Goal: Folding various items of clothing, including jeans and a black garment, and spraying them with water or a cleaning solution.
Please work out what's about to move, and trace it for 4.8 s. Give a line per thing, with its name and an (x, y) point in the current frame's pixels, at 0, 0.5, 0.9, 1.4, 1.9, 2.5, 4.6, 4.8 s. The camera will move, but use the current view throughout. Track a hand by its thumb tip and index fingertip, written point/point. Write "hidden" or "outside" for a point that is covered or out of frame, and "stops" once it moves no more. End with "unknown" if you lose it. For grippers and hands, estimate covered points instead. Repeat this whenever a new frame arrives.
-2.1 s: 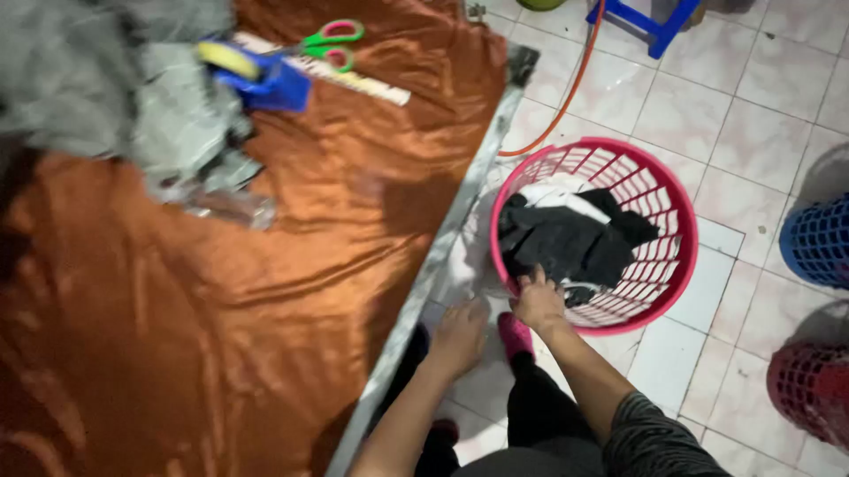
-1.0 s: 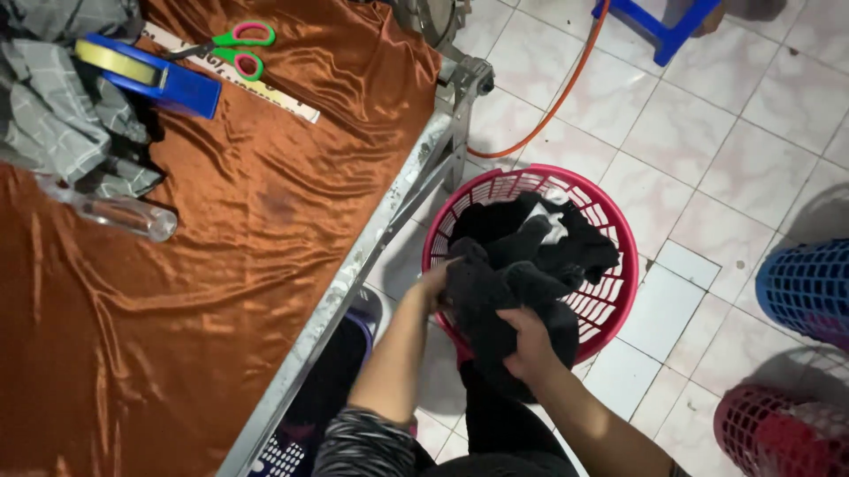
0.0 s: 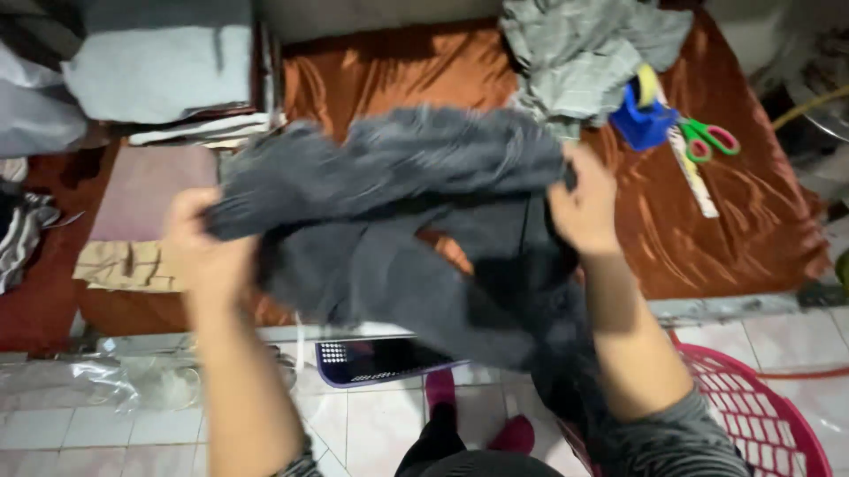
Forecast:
dark grey drawstring jeans: (411, 225) (479, 238) (554, 264) (430, 198) (460, 217) (442, 213) (429, 313) (439, 330)
left hand: (258, 212)/(225, 200) (383, 193)/(384, 151) (418, 206)/(425, 183) (372, 185)/(362, 155) (410, 220)/(386, 192) (390, 190)/(391, 177) (247, 229)/(202, 201) (282, 263)/(254, 242)
right hand: (552, 176)/(552, 150) (502, 222)/(509, 186) (674, 191)/(657, 193) (484, 180)/(493, 155) (497, 226)/(517, 207) (469, 168)/(465, 154) (721, 171)/(785, 150) (691, 212)/(738, 183)

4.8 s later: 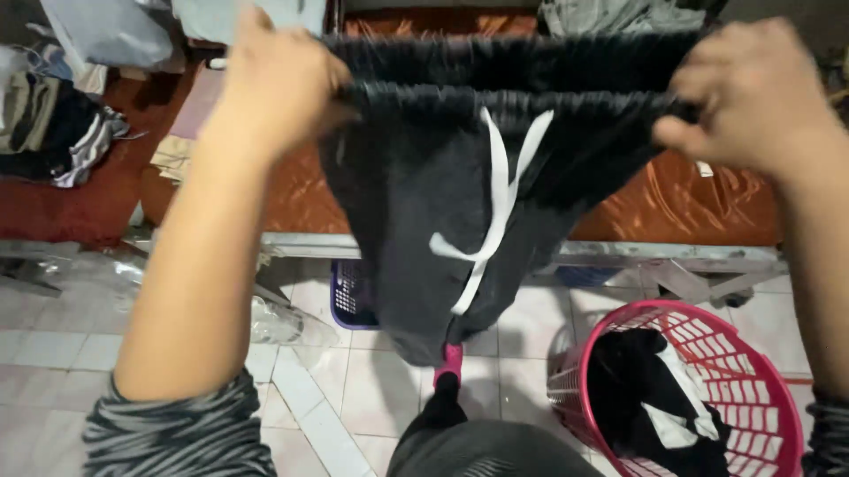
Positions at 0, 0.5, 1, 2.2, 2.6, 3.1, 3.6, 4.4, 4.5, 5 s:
dark grey drawstring jeans: (464, 192) (492, 270) (488, 239) (482, 222) (461, 262) (453, 231) (462, 178) (467, 174) stops
left hand: (349, 128)/(333, 105) (371, 223)/(353, 200) (455, 186)/(441, 194) (491, 230)/(465, 175) (370, 222)/(389, 190) (332, 228)/(333, 219) (323, 87)/(311, 63) (429, 193)/(410, 168) (427, 192)/(408, 168) (385, 156)/(357, 141)
right hand: (663, 131)/(697, 103) (614, 236)/(637, 208) (564, 198)/(585, 211) (486, 246)/(507, 170) (583, 251)/(566, 229) (602, 254)/(608, 225) unknown

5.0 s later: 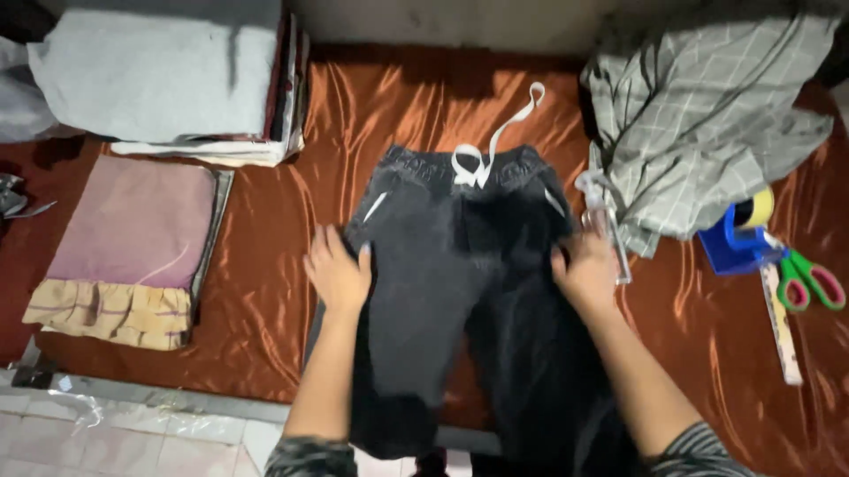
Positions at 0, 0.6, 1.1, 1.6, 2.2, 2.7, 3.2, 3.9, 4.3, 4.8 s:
dark grey drawstring jeans: (471, 285) (467, 313) outside outside (445, 335) (459, 278) (450, 302) (454, 303) (466, 291) (462, 309)
left hand: (369, 253)/(330, 231) (385, 215)/(393, 213) outside outside (387, 225)/(343, 182) (411, 382)/(393, 375) (394, 389)/(380, 383) (393, 406)/(380, 408) (405, 432)/(395, 419) outside/(416, 465)
right hand: (554, 254)/(562, 248) (551, 224)/(536, 218) outside outside (519, 231)/(543, 188) (527, 377)/(536, 375) (505, 402)/(507, 402) (508, 412)/(510, 410) (516, 434)/(524, 432) outside

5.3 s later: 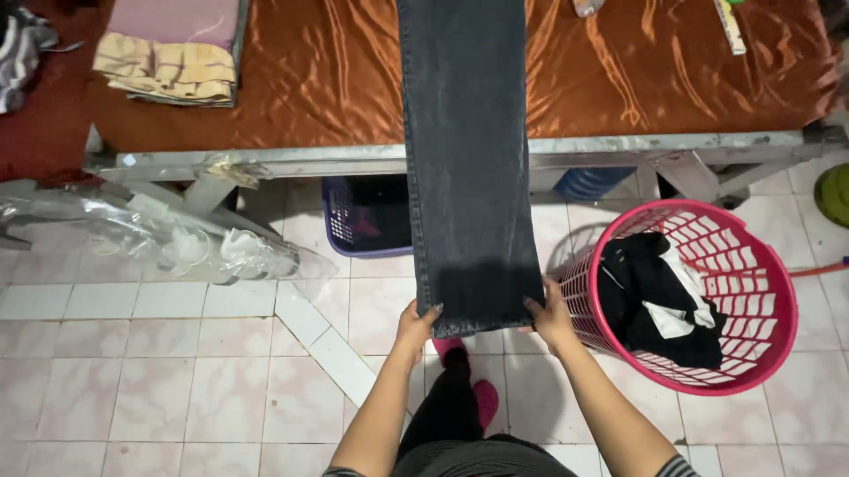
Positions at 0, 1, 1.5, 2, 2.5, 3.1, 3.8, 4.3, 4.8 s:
dark grey drawstring jeans: (467, 139) (475, 118) (464, 10) (451, 39) (449, 37) (368, 65) (538, 88) (539, 66) (541, 55)
left hand: (442, 310)/(440, 299) (427, 318)/(434, 278) (406, 49)/(402, 40) (412, 64)/(411, 57) (415, 88)/(391, 89) (385, 3)/outside outside (410, 83)/(384, 62) (486, 130)/(483, 130)
right hand: (524, 302)/(532, 282) (559, 304)/(547, 264) (530, 48)/(527, 37) (491, 64)/(489, 58) (495, 96)/(517, 92) (467, 34)/(471, 29) (676, 68)/(696, 55) (460, 82)/(460, 50) (456, 53)/(462, 46)

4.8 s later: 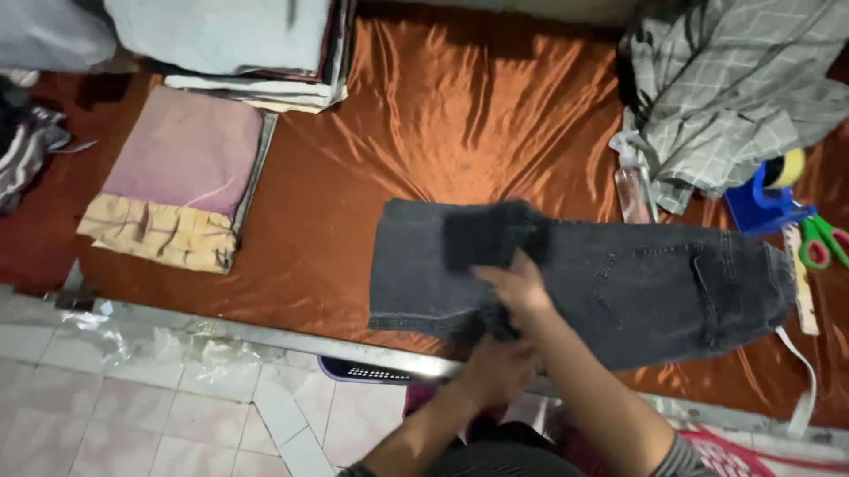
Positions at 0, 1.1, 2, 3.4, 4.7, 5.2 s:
dark grey drawstring jeans: (577, 289) (526, 292) (547, 299) (517, 300) (424, 296) (508, 239)
left hand: (500, 350)/(497, 344) (442, 397)/(452, 369) (479, 382)/(482, 374) (452, 288)/(440, 253) (338, 278)/(300, 263) (410, 232)/(407, 227)
right hand: (478, 268)/(487, 247) (519, 276)/(536, 260) (419, 274)/(426, 267) (706, 337)/(727, 352) (503, 276)/(535, 268) (607, 227)/(615, 211)

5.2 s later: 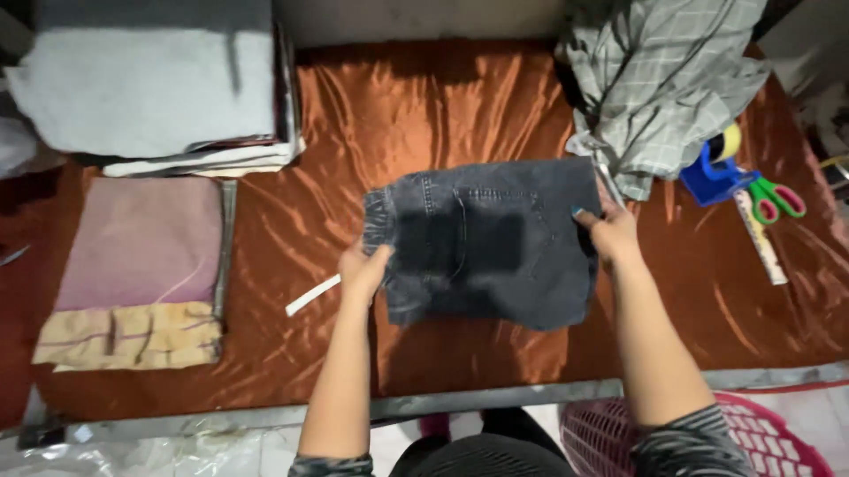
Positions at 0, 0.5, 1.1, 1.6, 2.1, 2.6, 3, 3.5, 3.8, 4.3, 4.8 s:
clear spray bottle: (600, 170) (608, 164) (528, 301) (512, 319) (502, 322) (529, 350) (496, 356) (480, 332) (560, 326) (628, 223) (622, 204)
left hand: (387, 254)/(384, 249) (410, 249)/(387, 242) (533, 339)/(505, 309) (524, 353)/(516, 313) (517, 347)/(497, 311) (395, 274)/(376, 266) (400, 239)/(386, 235) (421, 206)/(418, 202) (419, 234)/(410, 206) (420, 234)/(388, 207) (399, 286)/(391, 271)
right hand: (577, 215)/(581, 199) (589, 187)/(623, 152) (509, 270)/(511, 248) (499, 285)/(500, 256) (485, 298)/(485, 266) (519, 305)/(522, 298) (478, 329)/(483, 307) (459, 312)/(468, 299) (542, 288)/(544, 275) (560, 186)/(569, 162) (433, 228)/(416, 207)

